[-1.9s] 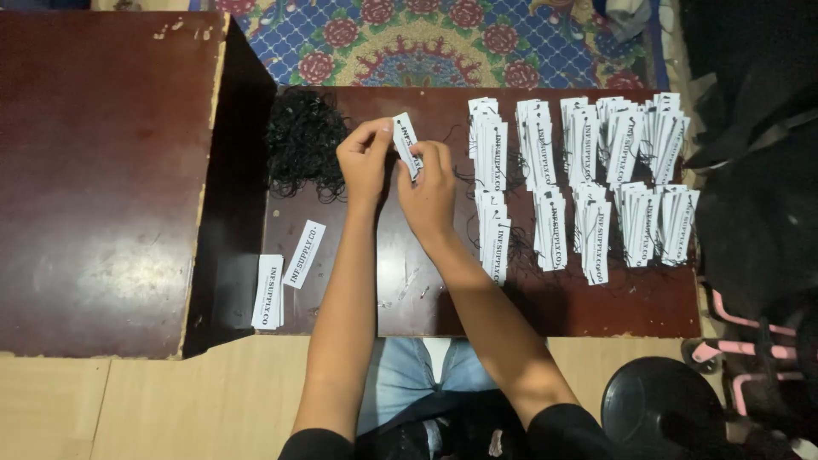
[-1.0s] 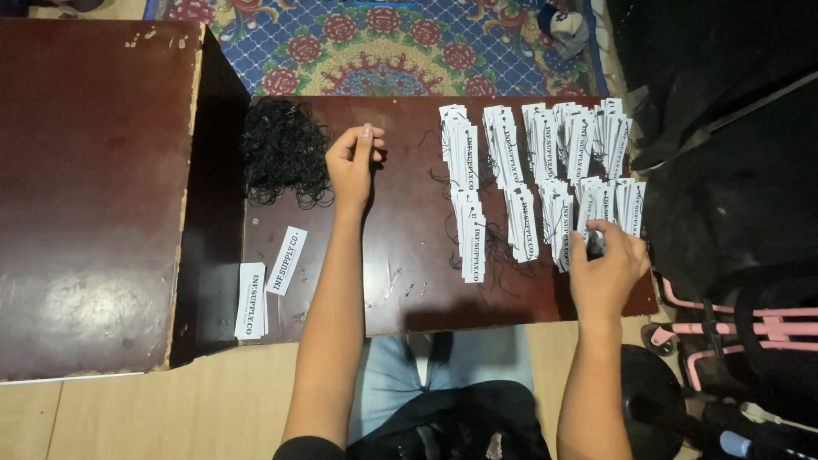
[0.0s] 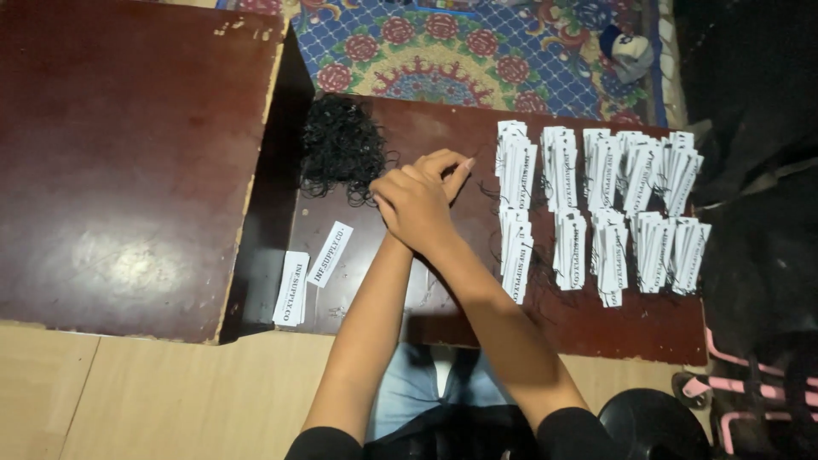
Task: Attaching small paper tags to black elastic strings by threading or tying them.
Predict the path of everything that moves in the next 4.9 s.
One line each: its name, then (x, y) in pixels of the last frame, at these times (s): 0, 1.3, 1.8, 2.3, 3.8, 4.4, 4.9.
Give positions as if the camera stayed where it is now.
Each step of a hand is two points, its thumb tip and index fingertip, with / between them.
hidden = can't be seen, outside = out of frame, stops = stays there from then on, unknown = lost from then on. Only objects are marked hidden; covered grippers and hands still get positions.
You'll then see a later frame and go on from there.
black elastic string: hidden (390, 168) (427, 164) (450, 161) (435, 166) (440, 166) hidden
left hand: (409, 188)/(411, 187) (438, 147)/(447, 129) (458, 165)/(465, 149) (432, 161)/(441, 149) (370, 131)/(389, 127) (408, 144)/(416, 164) (456, 160)/(458, 173)
right hand: (377, 196)/(374, 192) (401, 166)/(397, 162) (472, 162)/(468, 155) (475, 167)/(470, 161) (483, 191)/(470, 203) (479, 184)/(460, 180) (328, 249)/(329, 236)

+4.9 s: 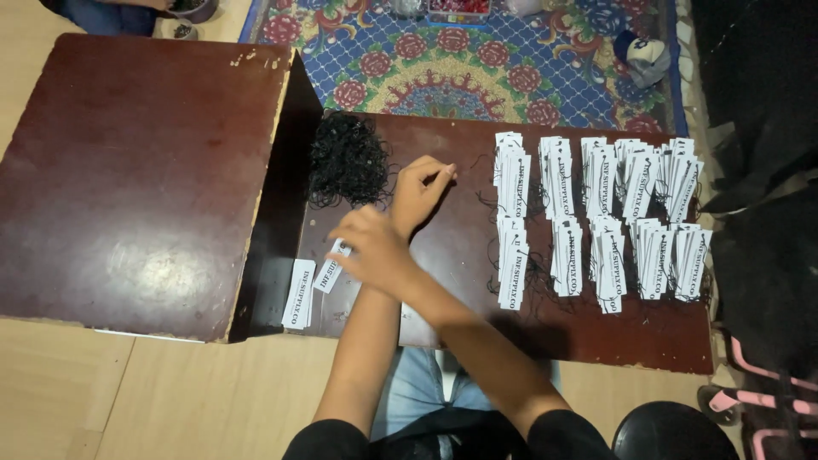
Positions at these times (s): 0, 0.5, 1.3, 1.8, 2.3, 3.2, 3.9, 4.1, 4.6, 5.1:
white printed paper tag: (299, 293) (299, 297) (444, 168) (444, 170) (438, 190) (445, 195) (441, 200) (443, 198) (448, 189) (423, 167)
left hand: (452, 166)/(455, 178) (448, 167)/(448, 186) (437, 166)/(444, 169) (432, 163)/(442, 153) (450, 164)/(456, 157) (458, 180)/(467, 174) (459, 181)/(469, 175) (456, 178)/(468, 174) (450, 170)/(453, 164) (416, 150)/(415, 144)
right hand: (331, 251)/(332, 238) (306, 292)/(306, 265) (445, 182)/(447, 157) (449, 181)/(475, 168) (462, 178)/(469, 166) (458, 175)/(462, 168) (460, 177)/(459, 177) (464, 177)/(464, 178) (473, 175)/(470, 177) (440, 192)/(438, 191)

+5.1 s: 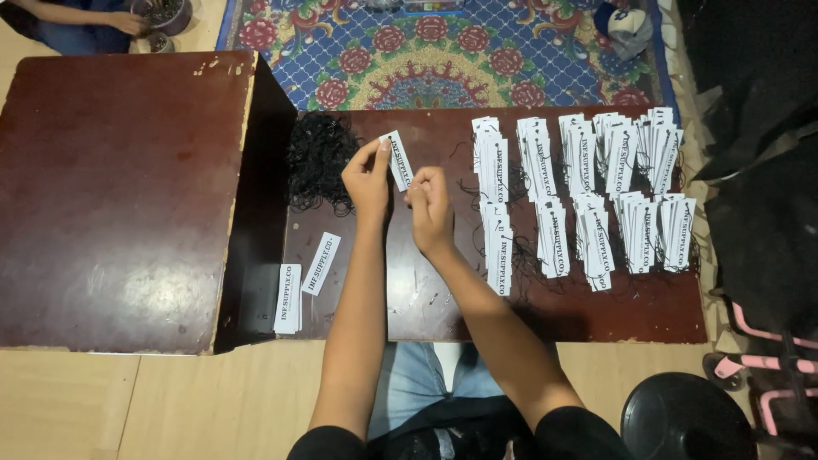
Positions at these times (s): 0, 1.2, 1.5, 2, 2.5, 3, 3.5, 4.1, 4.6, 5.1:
white printed paper tag: (397, 161) (416, 172) (426, 171) (589, 113) (588, 159) stops
black elastic string: hidden hidden hidden hidden hidden hidden (360, 171) (391, 156) (412, 162) (404, 157)
left hand: (389, 144)/(388, 138) (419, 155)/(414, 152) (406, 151)/(419, 155) (389, 141)/(417, 154) (420, 152)/(427, 161) (415, 180)/(414, 181) (383, 179)/(378, 180) (427, 166)/(429, 159) (357, 134)/(379, 122) (326, 142)/(353, 137)
right hand: (416, 185)/(414, 184) (409, 185)/(420, 171) (419, 183)/(427, 174) (566, 136)/(587, 121) (571, 168)/(586, 162) (377, 186)/(382, 180) (432, 177)/(437, 180) (418, 151)/(414, 144) (446, 147)/(439, 143) (443, 150)/(434, 146)

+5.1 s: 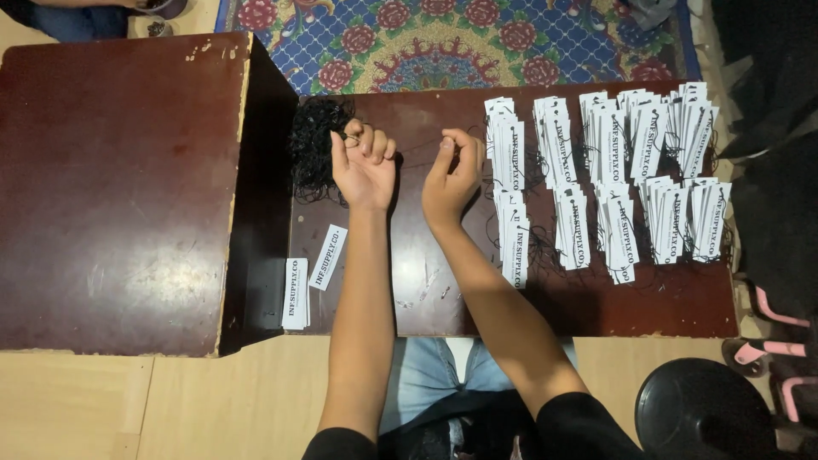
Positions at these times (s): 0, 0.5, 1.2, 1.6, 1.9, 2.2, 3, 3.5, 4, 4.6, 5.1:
white printed paper tag: (295, 293) (295, 293) (295, 293) (295, 293) (295, 293) (295, 293) (295, 293) (295, 293) (295, 293) (295, 298) (423, 135)
left hand: (328, 132)/(356, 125) (307, 144)/(321, 111) (329, 139)/(340, 107) (319, 133)/(345, 101) (366, 143)/(347, 95) (339, 128)/(350, 100) (335, 128)/(375, 98) (431, 148)/(440, 141) (423, 138)/(429, 139) (422, 136)/(428, 136) (407, 137)/(412, 138)
right hand: (453, 138)/(444, 135) (459, 145)/(452, 137) (454, 136)/(445, 131) (439, 135)/(431, 132) (433, 134)/(426, 131) (431, 135)/(423, 133) (424, 140)/(418, 125) (439, 135)/(437, 129) (312, 235)/(313, 221) (299, 282)/(284, 255) (423, 140)/(427, 128)

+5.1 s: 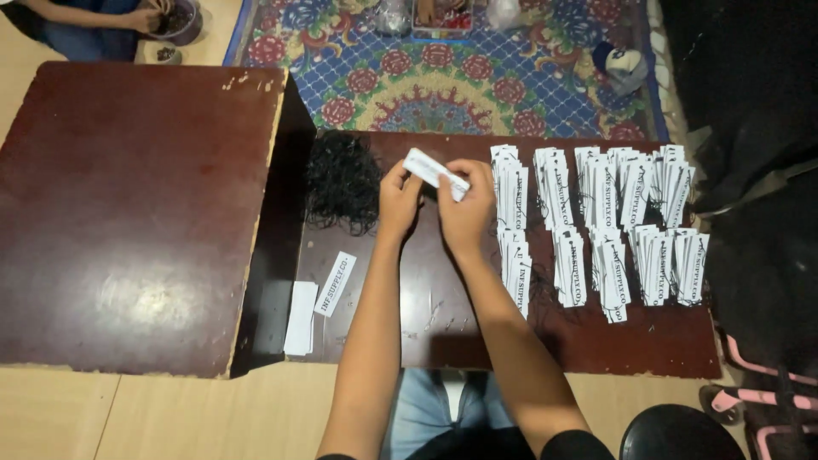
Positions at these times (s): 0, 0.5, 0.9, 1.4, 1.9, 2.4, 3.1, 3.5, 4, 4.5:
white printed paper tag: (436, 174) (441, 181) (441, 183) (447, 183) (446, 187) (447, 190) (428, 180) (425, 173) (430, 180) (523, 141)
left hand: (419, 174)/(423, 176) (425, 170)/(431, 165) (429, 176)/(435, 168) (437, 177)/(442, 172) (432, 177)/(439, 172) (437, 175)/(442, 177) (418, 167)/(422, 166) (406, 159)/(404, 154) (421, 160)/(418, 155) (409, 160)/(423, 160)
right hand: (440, 179)/(446, 168) (445, 185)/(441, 170) (436, 182)/(441, 167) (448, 181)/(444, 167) (439, 186)/(442, 169) (437, 189)/(443, 172) (438, 201)/(439, 213) (436, 192)/(443, 188) (425, 193)/(435, 181) (509, 166)/(524, 156)

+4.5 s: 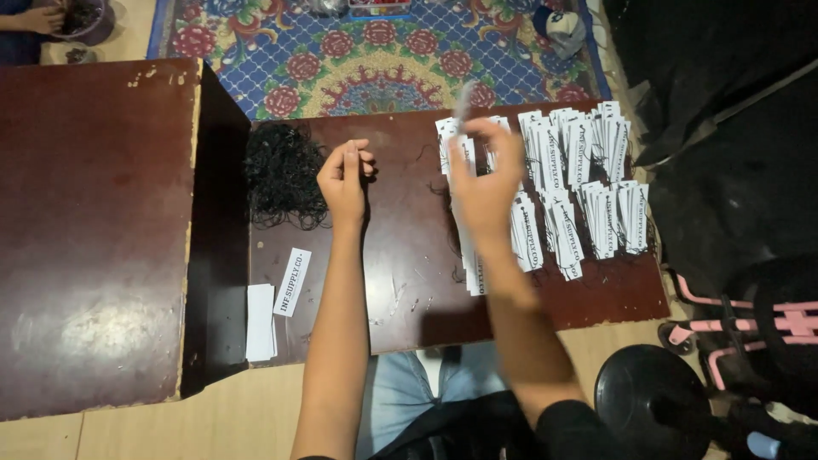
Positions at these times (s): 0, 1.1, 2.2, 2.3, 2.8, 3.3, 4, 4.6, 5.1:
white printed paper tag: (461, 112) (584, 148) hidden hidden hidden hidden hidden hidden hidden
black elastic string: hidden hidden hidden hidden (328, 188) (366, 173) (386, 165) (382, 165) hidden
left hand: (352, 145)/(367, 143) (368, 146)/(379, 148) (419, 178)/(410, 177) (411, 183)/(404, 181) (402, 175)/(394, 173) (388, 172)/(398, 170) (339, 146)/(358, 148) (297, 149)/(319, 159) (370, 163)/(384, 167)
right hand: (452, 140)/(465, 128) (573, 165)/(573, 159) (329, 220)/(320, 214) (330, 229)/(326, 219) (330, 193)/(329, 197) (379, 161)/(380, 165) (409, 155)/(410, 157) (415, 155)/(418, 158) (363, 184)/(363, 181)

